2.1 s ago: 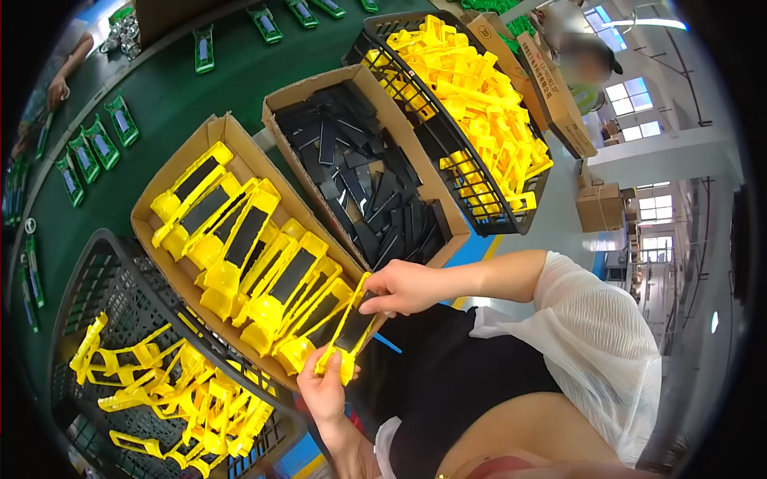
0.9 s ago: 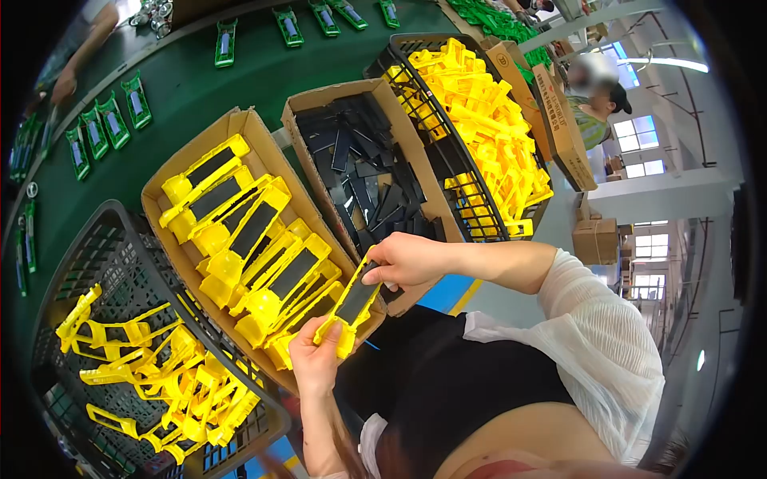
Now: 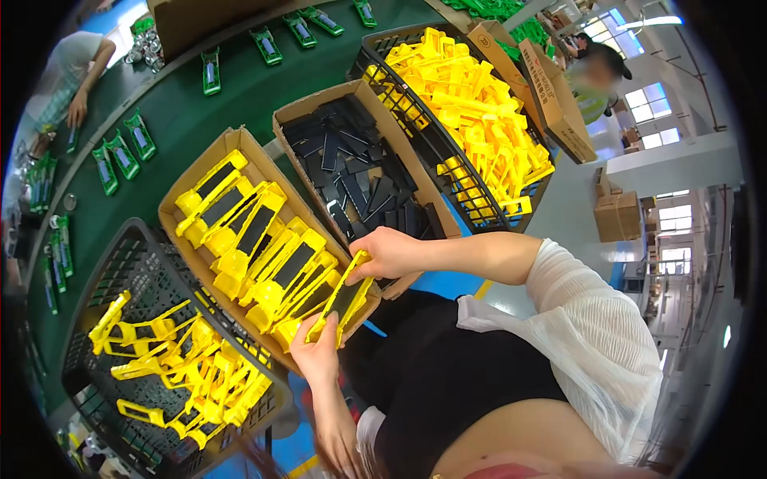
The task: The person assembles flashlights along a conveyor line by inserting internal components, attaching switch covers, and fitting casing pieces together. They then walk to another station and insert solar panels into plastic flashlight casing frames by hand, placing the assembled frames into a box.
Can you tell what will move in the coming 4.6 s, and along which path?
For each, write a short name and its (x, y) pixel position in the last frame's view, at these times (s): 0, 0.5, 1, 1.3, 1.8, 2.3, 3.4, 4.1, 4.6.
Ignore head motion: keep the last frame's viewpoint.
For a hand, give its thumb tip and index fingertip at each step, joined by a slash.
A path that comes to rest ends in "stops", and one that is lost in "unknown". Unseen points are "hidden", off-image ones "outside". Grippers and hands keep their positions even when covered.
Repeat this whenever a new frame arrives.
yellow flashlight casing frame: (340, 299) (360, 297) (288, 269) (286, 273) (284, 281) stops
black solar panel: (343, 297) (364, 293) (293, 265) (291, 270) (289, 278) stops
yellow flashlight casing frame: hidden hidden hidden hidden hidden hidden hidden (276, 249) (322, 289)
black solar panel: hidden hidden hidden hidden hidden hidden (359, 218) (325, 255) (332, 278)
left hand: (334, 316)/(326, 314) (357, 307)/(347, 305) (304, 286)/(264, 261) (329, 316)/(283, 290) unknown
right hand: (352, 286)/(365, 266) (368, 315)/(354, 279) (357, 174)/(351, 155) (340, 146)/(332, 134) unknown

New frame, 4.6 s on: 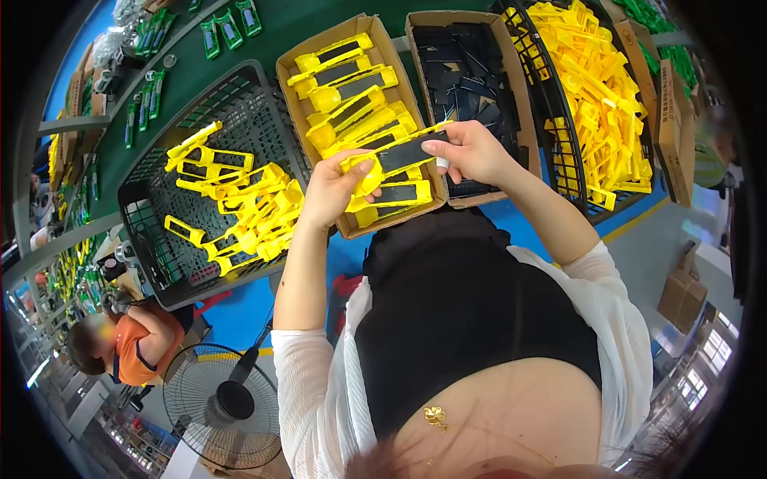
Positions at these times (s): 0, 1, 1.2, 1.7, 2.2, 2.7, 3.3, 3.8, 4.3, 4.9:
yellow flashlight casing frame: (397, 158) (413, 162) (411, 152) (364, 129) (364, 136) stops
black solar panel: (409, 152) (417, 162) (415, 153) (374, 127) (369, 132) stops
yellow flashlight casing frame: hidden hidden hidden hidden hidden (248, 188) (155, 181) (354, 120) (370, 119) (395, 175)
black solar panel: hidden hidden hidden hidden hidden (443, 100) (396, 108) (392, 141) (415, 133) (406, 172)
left hand: (371, 163)/(376, 157) (409, 169)/(392, 166) (411, 158)/(394, 158) (379, 136)/(355, 106) (235, 197)/(228, 181) (234, 209)/(224, 196) (194, 200)/(192, 196) (358, 163)/(374, 150) (373, 161)/(385, 151) (370, 185)/(370, 175)
right hand: (427, 147)/(425, 150) (413, 173)/(429, 154) (412, 167)/(424, 143) (451, 84)/(454, 77) (486, 124)/(491, 122) (453, 117)/(454, 110) (413, 119)/(412, 119) (402, 155)/(396, 149) (412, 139)/(409, 135) (427, 162)/(432, 180)

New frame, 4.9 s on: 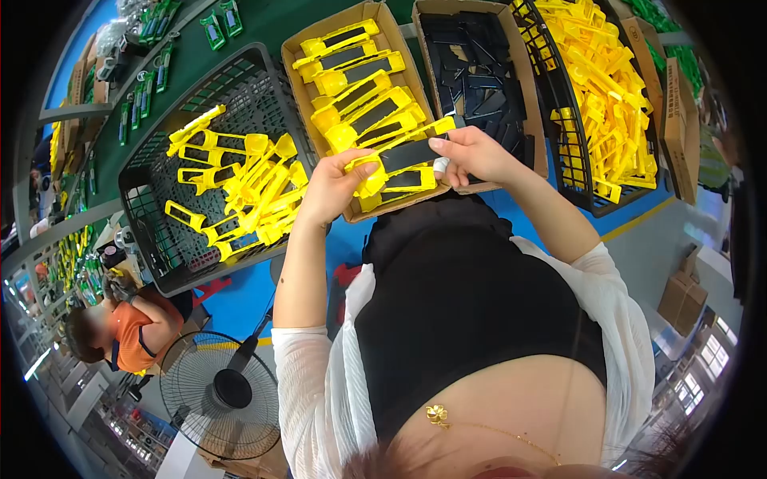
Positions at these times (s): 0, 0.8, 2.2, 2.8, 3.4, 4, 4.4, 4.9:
yellow flashlight casing frame: (401, 156) (402, 149) (370, 94) (364, 83) stops
black solar panel: (412, 152) (410, 143) (382, 90) (372, 81) stops
yellow flashlight casing frame: (235, 144) (235, 144) (235, 144) (234, 142) (302, 117) (392, 151) (390, 156) (390, 160)
black solar panel: hidden hidden hidden (488, 76) (418, 112) (410, 147) (404, 152) (398, 155)
left hand: (375, 166)/(375, 156) (381, 153)/(382, 148) (395, 109)/(379, 76) (252, 144)/(238, 145) (304, 171)/(317, 151) (363, 161)/(364, 150) (369, 162)/(372, 155) (369, 166)/(368, 157)
right hand: (434, 142)/(439, 161) (426, 131)/(449, 124) (482, 85)/(483, 69) (506, 92)/(507, 80) (432, 111)/(425, 105) (434, 144)/(442, 148) (421, 148)/(432, 153) (417, 145)/(440, 138)

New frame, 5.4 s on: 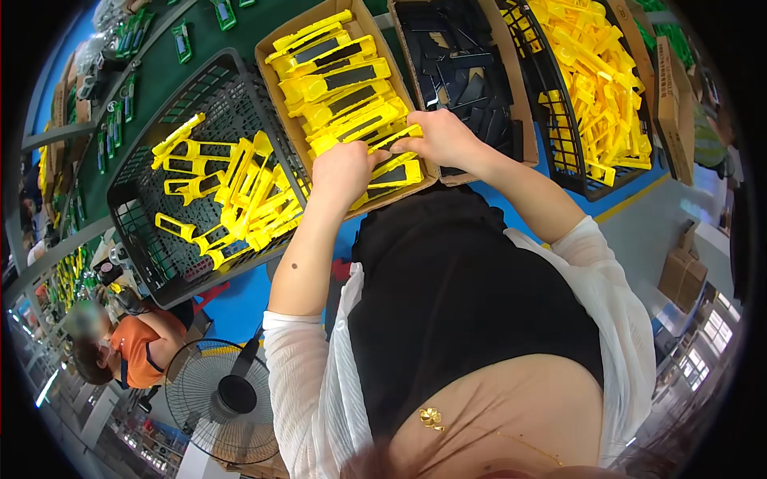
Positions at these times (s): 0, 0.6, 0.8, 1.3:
yellow flashlight casing frame: (388, 140) (391, 126) (358, 101) (345, 111)
black solar panel: (393, 141) (395, 127) (364, 99) (352, 107)
left hand: (386, 155)/(358, 166) (383, 136)/(367, 137) (371, 127)/(342, 97) (243, 119)/(239, 118)
right hand: (398, 149)/(411, 133) (400, 128)/(407, 122) (444, 75)/(450, 55) (468, 78)/(474, 59)

